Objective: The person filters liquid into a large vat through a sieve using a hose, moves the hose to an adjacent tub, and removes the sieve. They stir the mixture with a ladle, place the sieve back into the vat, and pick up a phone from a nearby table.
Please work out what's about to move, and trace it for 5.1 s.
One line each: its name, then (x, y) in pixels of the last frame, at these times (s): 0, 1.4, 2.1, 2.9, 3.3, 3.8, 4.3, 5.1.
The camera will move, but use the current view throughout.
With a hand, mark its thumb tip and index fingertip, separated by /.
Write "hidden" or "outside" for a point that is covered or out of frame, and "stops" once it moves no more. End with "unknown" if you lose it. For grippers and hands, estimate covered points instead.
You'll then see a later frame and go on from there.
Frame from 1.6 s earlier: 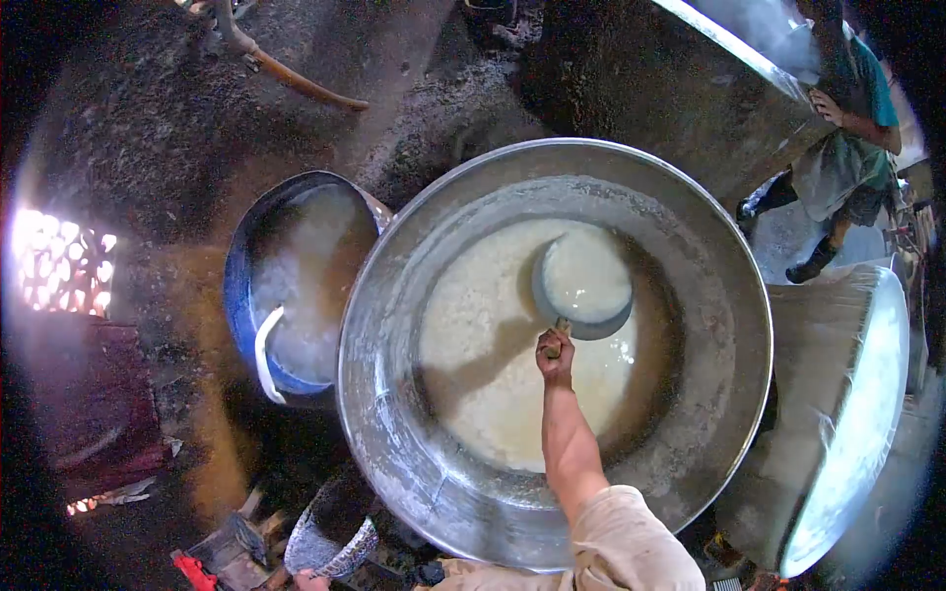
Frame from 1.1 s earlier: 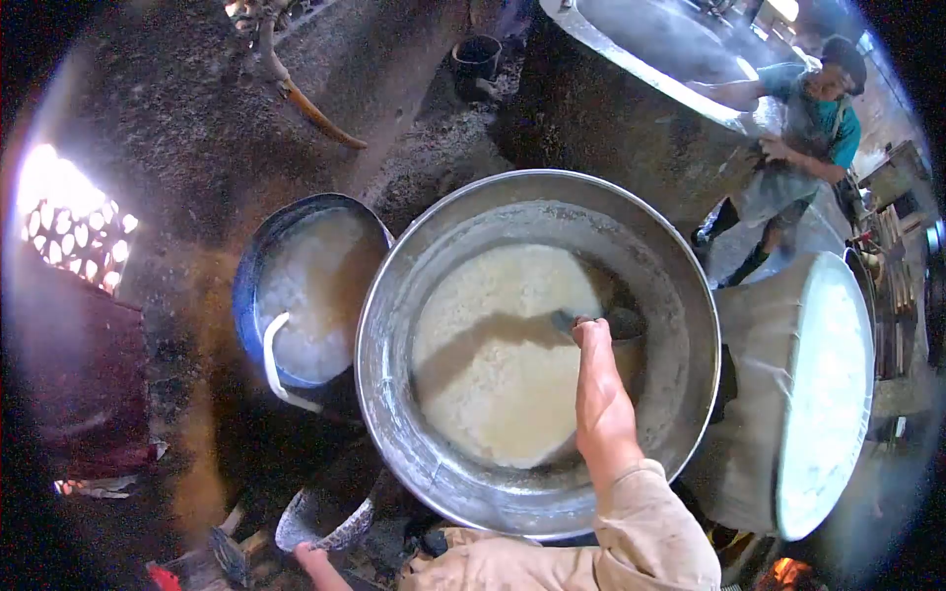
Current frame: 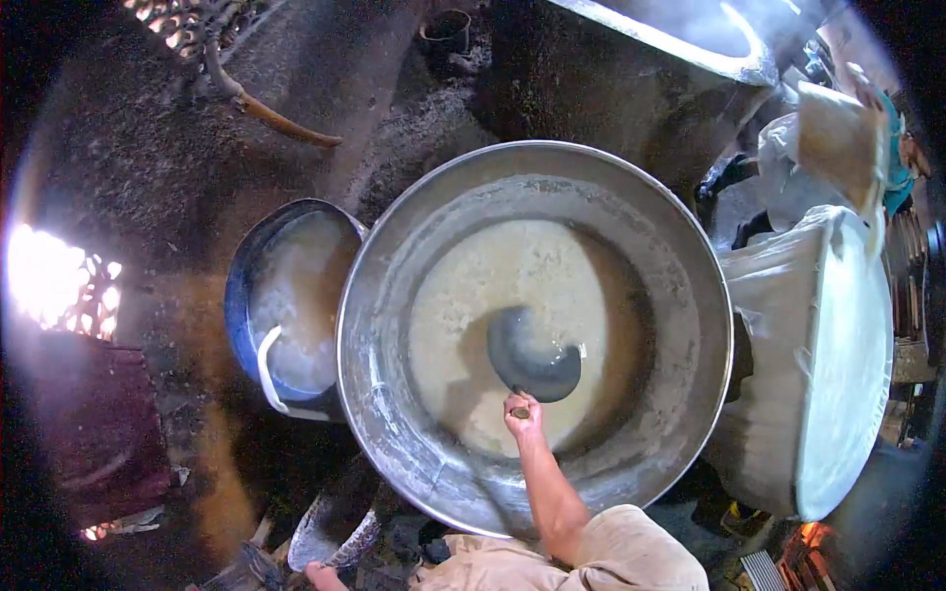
metal ladle with wooden handle: (534, 359) (593, 338) (616, 300) (590, 349) (590, 388) (584, 422) (599, 334) (557, 351)
round woven sieve: (341, 520) (341, 515) (347, 517) (352, 537) (351, 529) (349, 510) (353, 511) (347, 536)
left hand: (309, 552)/(313, 554) (330, 539)/(328, 545) (326, 548)/(327, 553) (326, 582)/(326, 578) (324, 572)/(324, 567) (324, 544)/(324, 545) (332, 542)/(327, 541) (315, 573)/(317, 572)
right hand: (522, 391)/(525, 398) (617, 342)/(611, 335) (656, 331)/(666, 311) (616, 313)/(611, 311) (610, 353)/(610, 351) (621, 419)/(612, 404) (667, 365)/(673, 354) (613, 336)/(614, 328)

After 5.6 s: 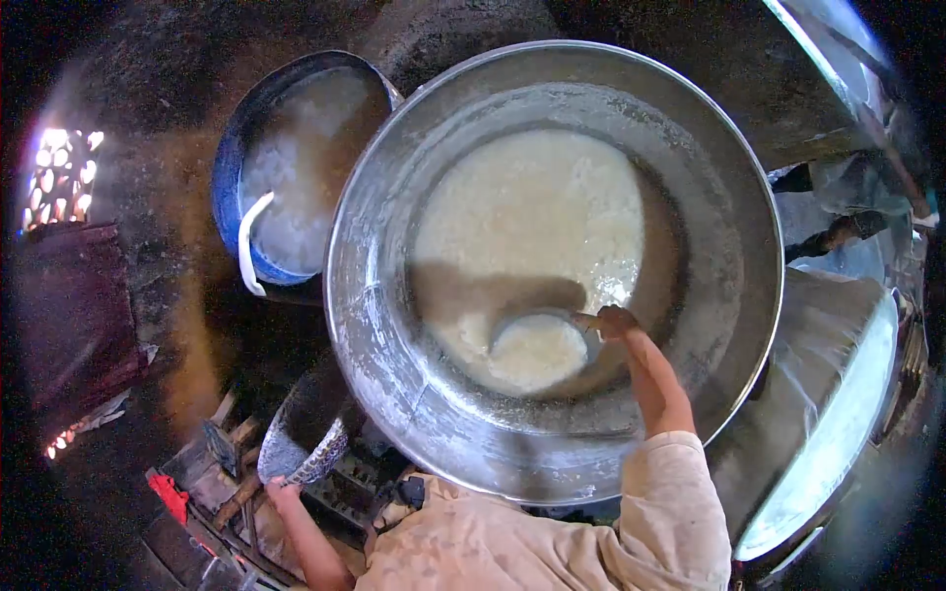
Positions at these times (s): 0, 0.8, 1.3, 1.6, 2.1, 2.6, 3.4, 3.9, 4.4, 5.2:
metal ladle with wooden handle: (545, 344) (549, 360) (622, 280) (574, 284) (514, 316) (477, 349) (601, 292) (523, 285) (460, 291) (606, 313)
round woven sieve: (312, 428) (316, 407) (304, 418) (303, 427) (307, 430) (309, 418) (305, 423) (304, 433) (309, 427) (309, 410)
left hand: (272, 470)/(274, 469) (281, 439)/(284, 438) (270, 461)/(272, 460) (268, 471)/(269, 470) (271, 475)/(271, 476) (275, 463)/(275, 466) (269, 470)/(268, 466) (267, 485)/(262, 473) (274, 487)/(269, 480) (268, 455)/(268, 451)
right hand: (603, 331)/(601, 323) (591, 419)/(604, 401) (644, 346)/(648, 339) (625, 338)/(625, 331) (566, 351)/(571, 350) (508, 400)/(522, 385) (601, 356)/(605, 354) (549, 351)/(554, 346) (475, 346)/(484, 342) (578, 363)/(586, 363)

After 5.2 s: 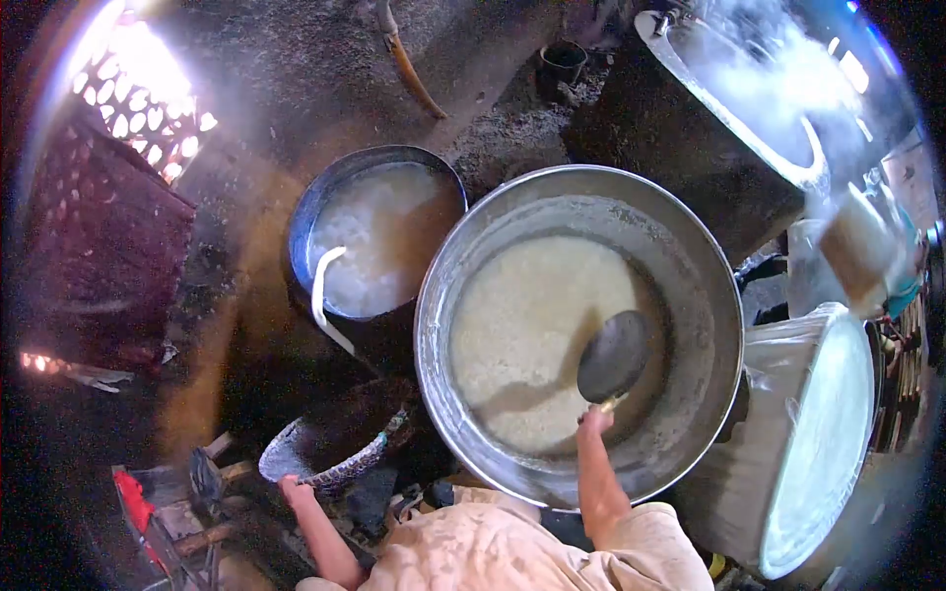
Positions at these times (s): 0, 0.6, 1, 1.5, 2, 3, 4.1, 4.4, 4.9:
metal ladle with wooden handle: (612, 359) (558, 336) (521, 311) (523, 283) (608, 368) (552, 300) (616, 365) (600, 375) (591, 321)
round woven sieve: (338, 437) (337, 448) (335, 458) (333, 455) (341, 434) (337, 461) (344, 433) (342, 435) (331, 450)
left hand: (284, 470)/(284, 467) (284, 487)/(280, 487) (286, 504)/(283, 505) (286, 489)/(284, 487) (289, 463)/(287, 461) (287, 504)/(281, 500) (288, 456)/(290, 451) (284, 443)/(288, 435) (283, 483)/(278, 484)
right hand: (592, 401)/(598, 402) (551, 384)/(554, 387) (526, 358)/(527, 358) (514, 303)/(516, 304) (581, 400)/(586, 403) (543, 338)/(549, 343) (596, 386)/(600, 389) (584, 398)/(587, 402) (577, 347)/(581, 350)

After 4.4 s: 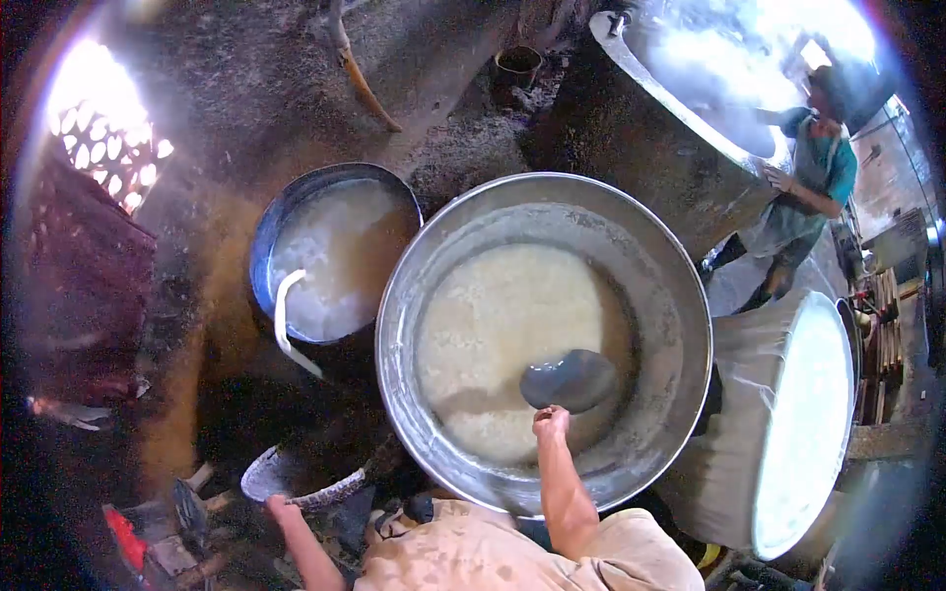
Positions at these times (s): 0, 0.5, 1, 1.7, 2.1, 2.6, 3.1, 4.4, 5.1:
metal ladle with wooden handle: (568, 381) (555, 324) (563, 279) (597, 381) (564, 393) (584, 349) (603, 346) (589, 361) (545, 425)
round woven sieve: (319, 460) (310, 476) (317, 477) (318, 463) (313, 462) (305, 468) (304, 470) (309, 476) (318, 473)
left hand: (264, 473)/(267, 464) (267, 513)/(263, 515) (266, 516)/(265, 519) (270, 490)/(265, 485) (258, 483)/(261, 477) (254, 500)/(253, 502) (261, 495)/(260, 489) (265, 520)/(259, 514) (269, 513)/(267, 513)
right hand: (553, 405)/(557, 408) (543, 355)/(546, 358) (555, 308)/(557, 312) (586, 394)/(588, 393) (559, 413)/(562, 418) (572, 377)/(573, 385) (608, 369)/(608, 364) (618, 343)/(618, 345) (581, 411)/(577, 410)

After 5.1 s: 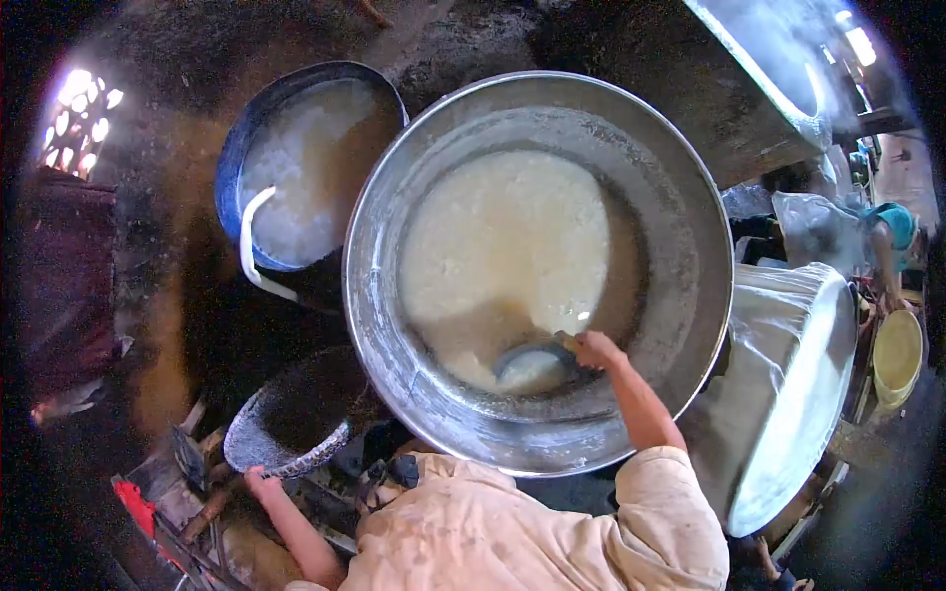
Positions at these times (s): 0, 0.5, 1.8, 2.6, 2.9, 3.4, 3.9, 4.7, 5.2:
metal ladle with wooden handle: (540, 366) (543, 371) (490, 366) (671, 501) (646, 538) outside outside stops
round woven sieve: (299, 414) (302, 400) (300, 413) (297, 393) (253, 399) (126, 354) (259, 201) (397, 263) (405, 263)
left hand: (253, 465)/(252, 464) (255, 444)/(253, 445) (255, 460)/(255, 462) (256, 419)/(245, 422) (223, 436)/(208, 433) (140, 489)/(111, 470) (93, 453)/(58, 376) (226, 252)/(239, 232) (252, 263)/(261, 260)
right hand: (580, 353)/(575, 351) (591, 398)/(598, 372) (541, 358)/(542, 359) (628, 479)/(657, 482) (641, 470)/(643, 473) (655, 442)/(648, 437) (609, 432)/(603, 396) (540, 409)/(553, 409) (535, 395)/(553, 400)

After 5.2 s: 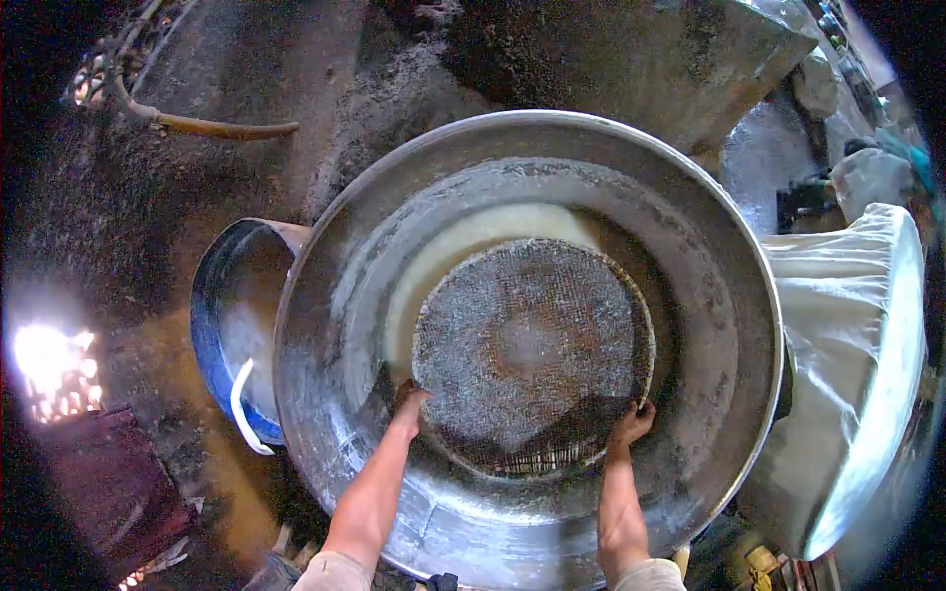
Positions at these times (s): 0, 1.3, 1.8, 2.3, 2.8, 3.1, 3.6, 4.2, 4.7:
round woven sieve: (532, 358) (511, 384) (443, 451) hidden hidden hidden hidden hidden hidden
maroon cloth curtain: (106, 495) (106, 495) (106, 495) (106, 495) (106, 495) (106, 495) (116, 517) (122, 559) (126, 557)
left hand: (429, 396)/(429, 389) (412, 521)/(418, 503) (337, 553)/(340, 550) outside/(389, 590) outside outside outside (187, 553)/(188, 543) (179, 558)/(180, 551)
right hand: (633, 400)/(644, 399) (546, 447)/(546, 440) (466, 467)/(466, 462) (253, 476)/(248, 463) (216, 536)/(213, 531) (188, 518)/(189, 523) (183, 526)/(180, 524) (197, 570)/(198, 568) (199, 566)/(199, 564)

